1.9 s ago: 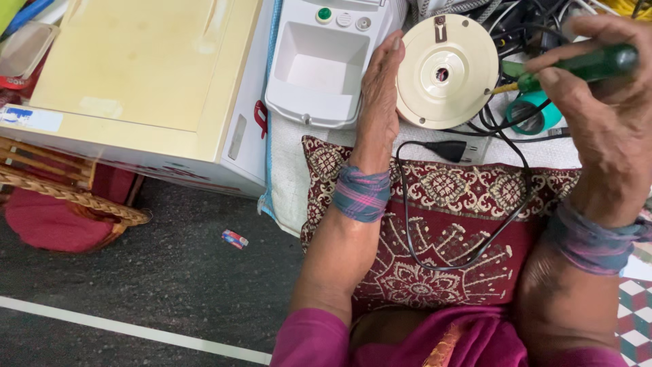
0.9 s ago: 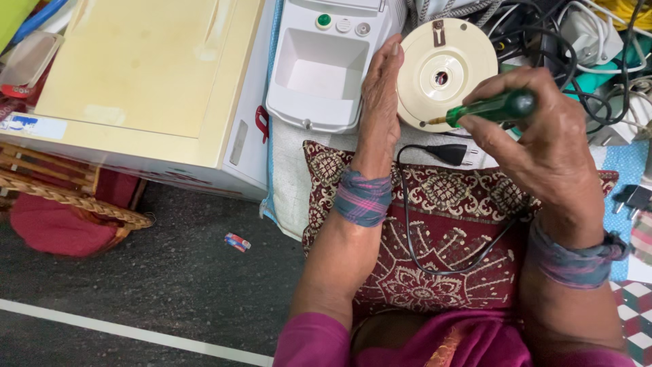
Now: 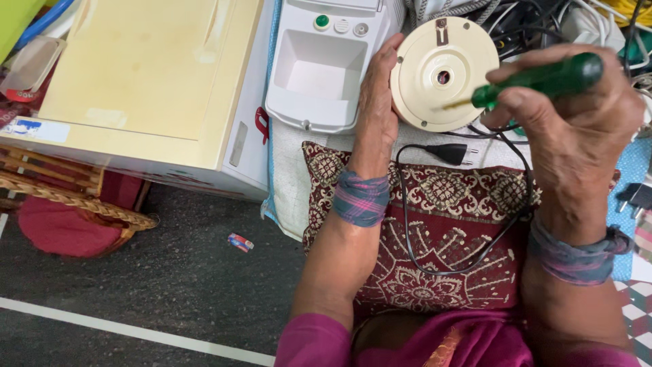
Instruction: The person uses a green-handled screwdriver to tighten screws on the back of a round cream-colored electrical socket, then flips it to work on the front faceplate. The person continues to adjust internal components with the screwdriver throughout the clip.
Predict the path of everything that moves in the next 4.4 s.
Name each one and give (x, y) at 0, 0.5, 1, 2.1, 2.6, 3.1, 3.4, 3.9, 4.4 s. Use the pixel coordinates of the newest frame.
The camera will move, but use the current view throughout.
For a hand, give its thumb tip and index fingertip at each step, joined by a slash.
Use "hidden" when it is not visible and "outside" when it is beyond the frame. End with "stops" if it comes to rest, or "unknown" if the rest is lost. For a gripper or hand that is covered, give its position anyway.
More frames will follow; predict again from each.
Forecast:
green-handled screwdriver: (525, 87) (470, 48) (461, 62) (579, 8) (539, 11) (557, 1) (607, 9) (589, 48) (575, 58)
left hand: (390, 49)/(399, 34) (384, 42)/(402, 31) (377, 44)/(403, 30) (413, 54)/(402, 40) (412, 44)/(405, 29) (411, 43)/(406, 29) (410, 44)/(405, 29) stops
right hand: (502, 83)/(521, 63) (459, 62)/(485, 31) (450, 79)/(462, 47) (569, 24)/outside (505, 21)/outside (519, 3)/outside outside (566, 50)/(585, 39) (556, 73)/(557, 48)

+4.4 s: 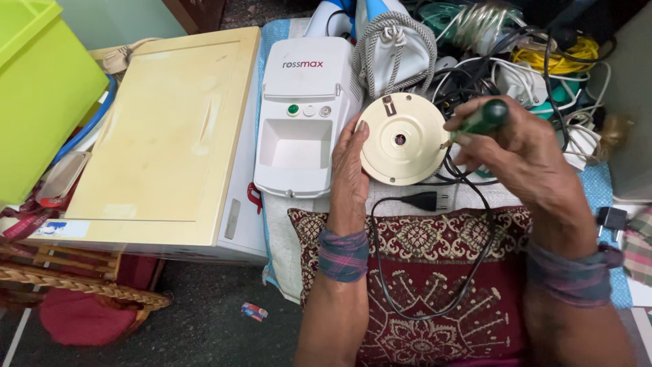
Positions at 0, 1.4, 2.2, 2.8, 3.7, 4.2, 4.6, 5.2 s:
green-handled screwdriver: (476, 124) (428, 158) (387, 135) (419, 117) (442, 85) (466, 76) (456, 79) (459, 83)
round cream extension socket reel: (403, 139) (399, 138) (391, 151) (396, 148) (404, 132) stops
left hand: (364, 125)/(361, 115) (359, 126)/(362, 115) (328, 127)/(363, 116) (328, 127)/(363, 117) (367, 122)/(366, 107) stops
right hand: (466, 137)/(462, 119) (418, 165)/(413, 142) (367, 144)/(392, 126) (408, 116)/(415, 104) (423, 88)/(458, 74) (457, 71)/(474, 67) (451, 75)/(461, 69) (445, 79)/(481, 72)

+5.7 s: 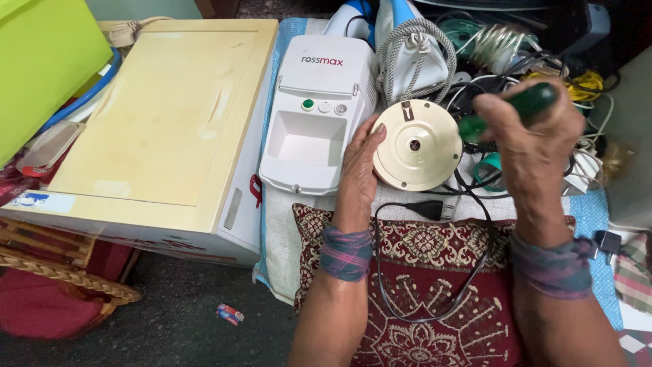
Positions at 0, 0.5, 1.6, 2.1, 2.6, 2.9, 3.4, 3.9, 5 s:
green-handled screwdriver: (509, 112) (510, 126) (446, 170) (441, 178) (462, 135) (427, 124) (428, 106) (498, 103) (520, 115)
left hand: (384, 128)/(379, 117) (384, 129)/(380, 117) (376, 124)/(381, 116) (366, 120)/(381, 116) (351, 121)/(384, 116) (351, 120)/(384, 114) (373, 126)/(381, 116) (391, 131)/(382, 120) (386, 134)/(374, 116)
right hand: (487, 90)/(502, 92) (483, 123)/(510, 114) (429, 183)/(440, 162) (422, 193)/(437, 166) (448, 135)/(451, 122) (416, 128)/(422, 108) (425, 105)/(421, 85) (489, 96)/(505, 101) (505, 99)/(523, 94)

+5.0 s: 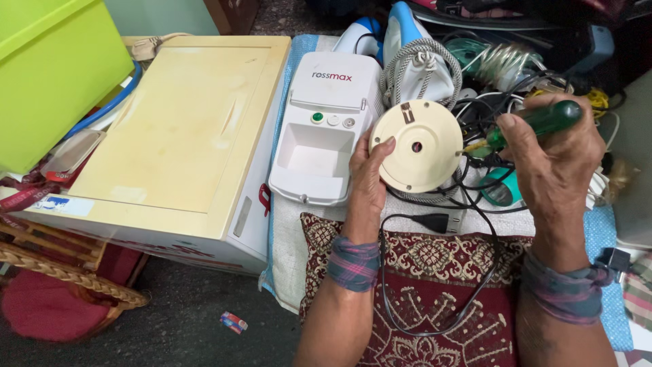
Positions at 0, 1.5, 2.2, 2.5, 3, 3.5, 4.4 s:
green-handled screwdriver: (524, 128) (459, 176) (459, 164) (459, 162) (506, 130) (503, 123) (497, 136)
left hand: (393, 145)/(380, 127) (391, 135)/(384, 119) (392, 137)/(386, 123) (402, 150)/(383, 125) stops
right hand: (509, 112)/(527, 108) (445, 185)/(458, 161) (451, 171)/(463, 154) (462, 172)/(462, 141) (508, 134)/(518, 121) (501, 124)/(517, 116) (500, 138)/(514, 127)

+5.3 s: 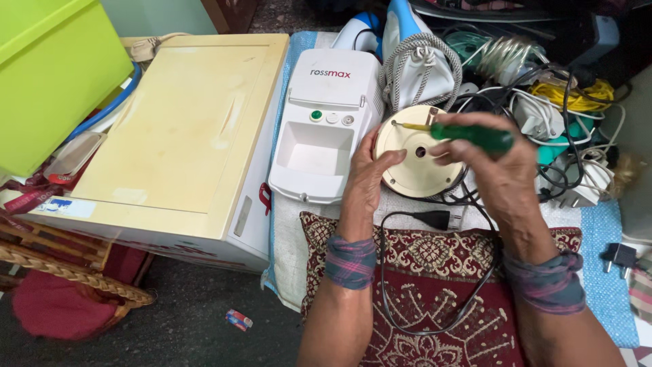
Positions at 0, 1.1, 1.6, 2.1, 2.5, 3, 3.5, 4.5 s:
green-handled screwdriver: (458, 134) (486, 149) (471, 160) (447, 173) (444, 167) (449, 166) (472, 140) (518, 129)
left hand: (406, 154)/(386, 124) (395, 143)/(373, 117) (392, 140)/(374, 118) (392, 139)/(375, 117) (392, 139)/(375, 116) (397, 143)/(382, 119) (405, 153)/(390, 122) (400, 150)/(385, 126)
right hand: (456, 141)/(457, 122) (469, 153)/(471, 141) (472, 161)/(472, 150) (444, 178)/(447, 156) (428, 172)/(456, 157) (445, 169)/(461, 152) (472, 146)/(489, 124) (522, 123)/(541, 117)

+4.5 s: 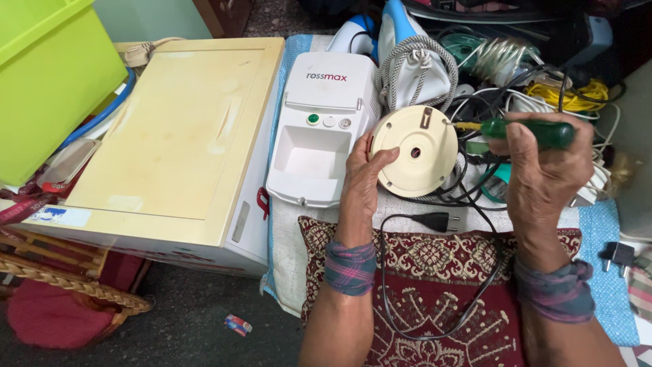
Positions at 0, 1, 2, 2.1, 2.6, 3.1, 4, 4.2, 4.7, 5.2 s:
green-handled screwdriver: (515, 129) (513, 129) (488, 156) (491, 156) (494, 152) (522, 130) (513, 131) (514, 114) (515, 108) (492, 120)
left hand: (397, 152)/(381, 128) (399, 150)/(381, 127) (409, 158)/(377, 125) (411, 165)/(371, 125) (411, 162)/(377, 125) (402, 154)/(384, 127) (402, 154)/(384, 126) (395, 147)/(382, 127) (394, 145)/(386, 125) (392, 142)/(384, 125)
right hand: (519, 124)/(538, 118) (509, 119)/(529, 121) (475, 155)/(489, 141) (475, 153)/(498, 140) (482, 146)/(505, 142) (524, 130)/(545, 114) (511, 130)/(547, 110) (515, 94)/(518, 93) (502, 82)/(518, 81) (504, 99)/(528, 94)

